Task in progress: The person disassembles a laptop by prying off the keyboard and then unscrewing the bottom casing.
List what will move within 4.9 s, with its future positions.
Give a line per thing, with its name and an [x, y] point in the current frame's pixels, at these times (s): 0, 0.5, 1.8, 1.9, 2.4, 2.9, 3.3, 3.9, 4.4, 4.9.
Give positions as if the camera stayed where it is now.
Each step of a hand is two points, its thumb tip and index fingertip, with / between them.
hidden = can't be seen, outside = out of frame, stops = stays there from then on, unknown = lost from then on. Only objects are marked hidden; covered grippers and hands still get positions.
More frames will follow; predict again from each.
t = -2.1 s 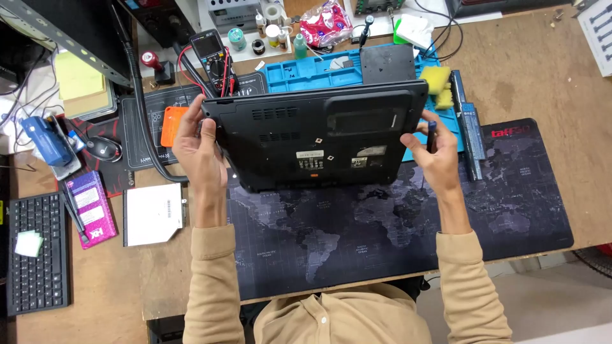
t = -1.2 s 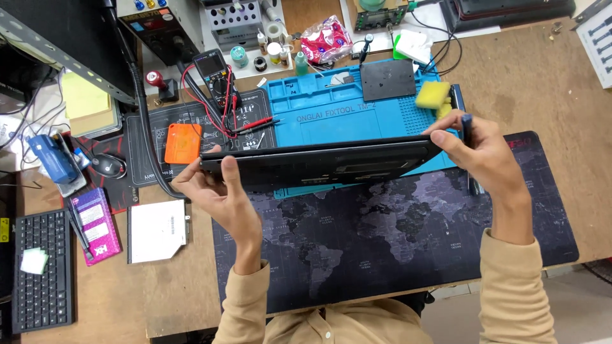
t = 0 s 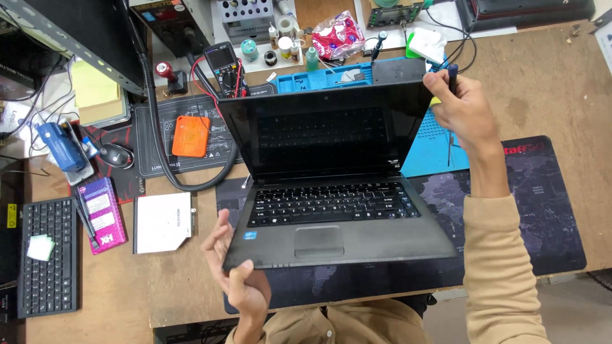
dark blue-handled screwdriver: [451, 110] [438, 86] [456, 139] [456, 134] [416, 147] [403, 169] stops
black laptop keyboard with silver back: [332, 204] [331, 224] [331, 191] stops
left hand: [248, 262]/[230, 233] [259, 290]/[248, 264] [272, 215]/[255, 238] [270, 214]/[254, 236] [323, 211]/[310, 187] [327, 205]/[327, 182] [314, 196]/[308, 173] [283, 189]/[288, 180] [246, 181]/[242, 176] [238, 191]/[234, 190]
right hand: [428, 77]/[437, 94] [422, 65]/[430, 91] [468, 116]/[439, 115] [463, 109]/[434, 106] [415, 152]/[422, 125] [387, 172]/[387, 156] [355, 198]/[361, 168] [347, 190]/[341, 174] [264, 199]/[258, 189] [249, 194]/[245, 186]

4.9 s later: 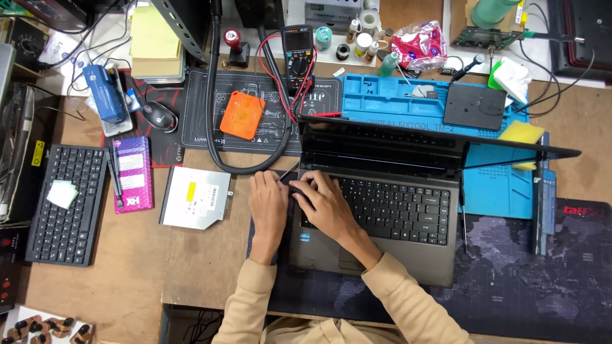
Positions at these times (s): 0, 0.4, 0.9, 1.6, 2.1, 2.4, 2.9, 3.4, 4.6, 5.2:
thin metal pry tool: [287, 173] [273, 192] [329, 214] [438, 214] [412, 220] [403, 228] [391, 224] [379, 228] [422, 189] [380, 191]
left hand: [278, 185]/[275, 183] [254, 222]/[258, 214] [298, 226]/[303, 218] [385, 219]/[381, 192] [383, 217]/[382, 192] [370, 208]/[379, 192] [370, 208]/[380, 194] [358, 208]/[377, 194] [360, 207]/[366, 194] [340, 203]/[345, 186]
right hand: [296, 195]/[293, 185] [290, 210]/[290, 201] [315, 223]/[307, 219] [417, 205]/[419, 204] [396, 199]/[402, 202] [394, 206]/[389, 210] [389, 207]/[384, 209] [384, 212]/[376, 211] [410, 184]/[406, 184] [364, 187]/[363, 186]

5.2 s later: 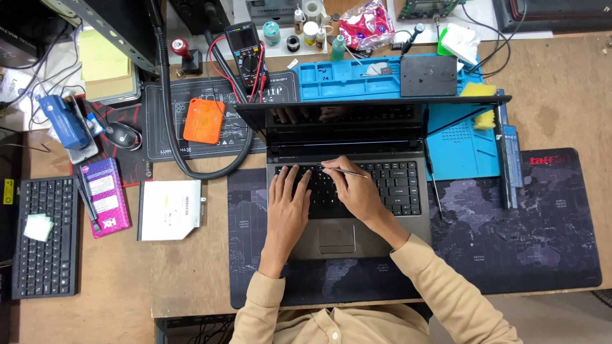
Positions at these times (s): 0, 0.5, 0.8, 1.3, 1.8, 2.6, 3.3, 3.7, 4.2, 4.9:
thin metal pry tool: [342, 171] [326, 202] [321, 204] [315, 198] [339, 153] [455, 184] [436, 198] [417, 208] [439, 156] [455, 147]
left hand: [308, 189]/[310, 172] [301, 187]/[308, 170] [297, 186]/[307, 169] [296, 188]/[306, 169] [298, 185]/[304, 167] [371, 187]/[375, 170] [377, 180]/[380, 166] [378, 178]/[377, 165] [377, 177]/[376, 165] [357, 173]/[349, 161]
right hand: [327, 169]/[325, 169] [319, 186]/[319, 185] [318, 190]/[317, 188] [318, 186]/[311, 183] [323, 159]/[320, 157] [436, 173]/[430, 171] [424, 179]/[418, 174] [410, 188]/[407, 185] [429, 160]/[422, 160] [435, 150]/[430, 153]

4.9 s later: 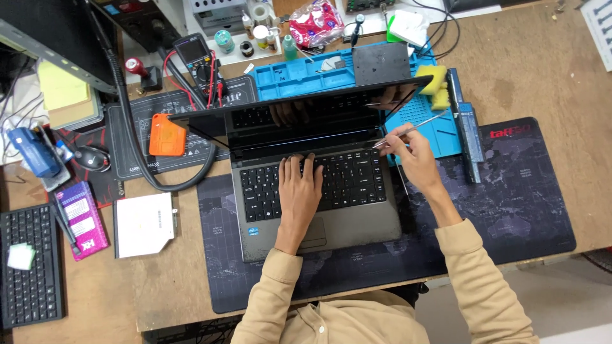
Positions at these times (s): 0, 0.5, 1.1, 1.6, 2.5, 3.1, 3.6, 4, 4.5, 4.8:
thin metal pry tool: [409, 130] [403, 146] [297, 169] [260, 168] [251, 211] [258, 150] [264, 169] [262, 171] [244, 169] [215, 160]
left hand: [320, 167]/[312, 156] [312, 173]/[311, 159] [238, 175]/[232, 166] [240, 177]/[232, 166] [236, 180]/[233, 166] [234, 179]/[232, 165] stops
right hand: [391, 136]/[387, 139] [384, 146]/[380, 146] [277, 178]/[276, 174] [251, 172]/[251, 169] [252, 195]/[245, 192] [245, 159]/[246, 160] [248, 173]/[245, 170] [246, 175]/[242, 174] [238, 176]/[238, 175] [226, 171]/[216, 164]

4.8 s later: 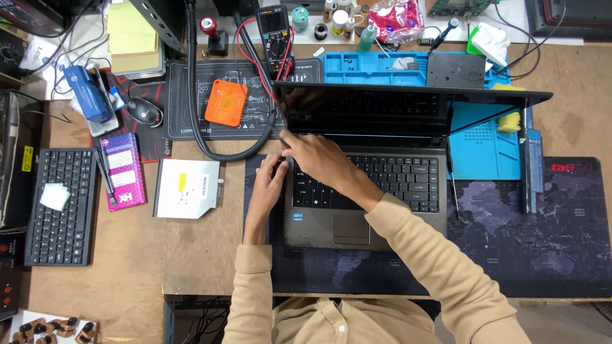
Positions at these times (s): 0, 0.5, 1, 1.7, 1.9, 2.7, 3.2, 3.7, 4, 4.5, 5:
thin metal pry tool: [279, 138] [263, 140] [330, 159] [318, 169] [300, 167] [256, 149] [261, 157] [316, 160] [431, 176] [498, 186] [491, 178]
left hand: [285, 161]/[291, 146] [288, 170]/[290, 156] [286, 174]/[285, 147] [287, 175]/[285, 147] [287, 177]/[285, 148] [288, 171]/[286, 163] [286, 177]/[283, 176] [284, 174]/[284, 158] [356, 175]/[358, 157] [367, 164]/[365, 153] [368, 164]/[360, 160]
right hand: [287, 151]/[279, 141] [275, 150]/[277, 149] [313, 163]/[311, 159] [304, 170]/[304, 170] [298, 167]/[298, 168] [270, 163]/[274, 159] [273, 166]/[278, 163] [310, 165]/[307, 162] [408, 176]/[409, 174] [476, 178]/[479, 181] [478, 180]/[482, 173]

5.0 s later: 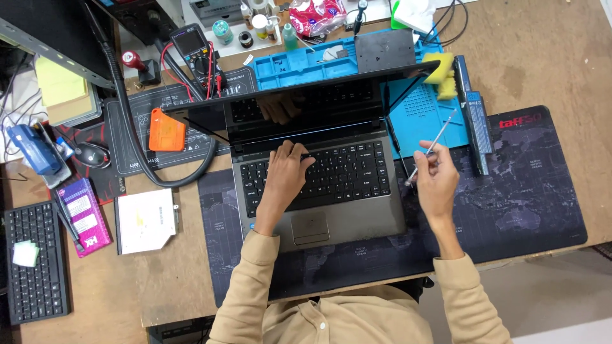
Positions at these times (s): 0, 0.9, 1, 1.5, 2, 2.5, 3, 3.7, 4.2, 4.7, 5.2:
black laptop keyboard with silver back: [315, 178] [326, 219] [327, 219] [325, 223] [323, 220] [323, 222] [323, 222] [322, 223] [323, 223] [323, 222] [324, 228]
left hand: [313, 159]/[305, 157] [323, 229]/[321, 224] [317, 237]/[324, 234] [331, 238]/[317, 215] [315, 213]/[314, 197] [308, 213]/[314, 202] [307, 214]/[314, 203] [304, 212]/[312, 208] [307, 215]/[313, 209] [308, 215]/[316, 205] [307, 226]/[308, 199]
right hand: [418, 153]/[421, 145] [348, 236]/[347, 223] [341, 239]/[334, 222] [338, 249]/[328, 229] [328, 200]/[328, 197] [327, 190]/[324, 194] [326, 187]/[322, 191] [327, 185]/[321, 191] [325, 184]/[321, 189] [319, 204]/[318, 199] [322, 243]/[323, 196]

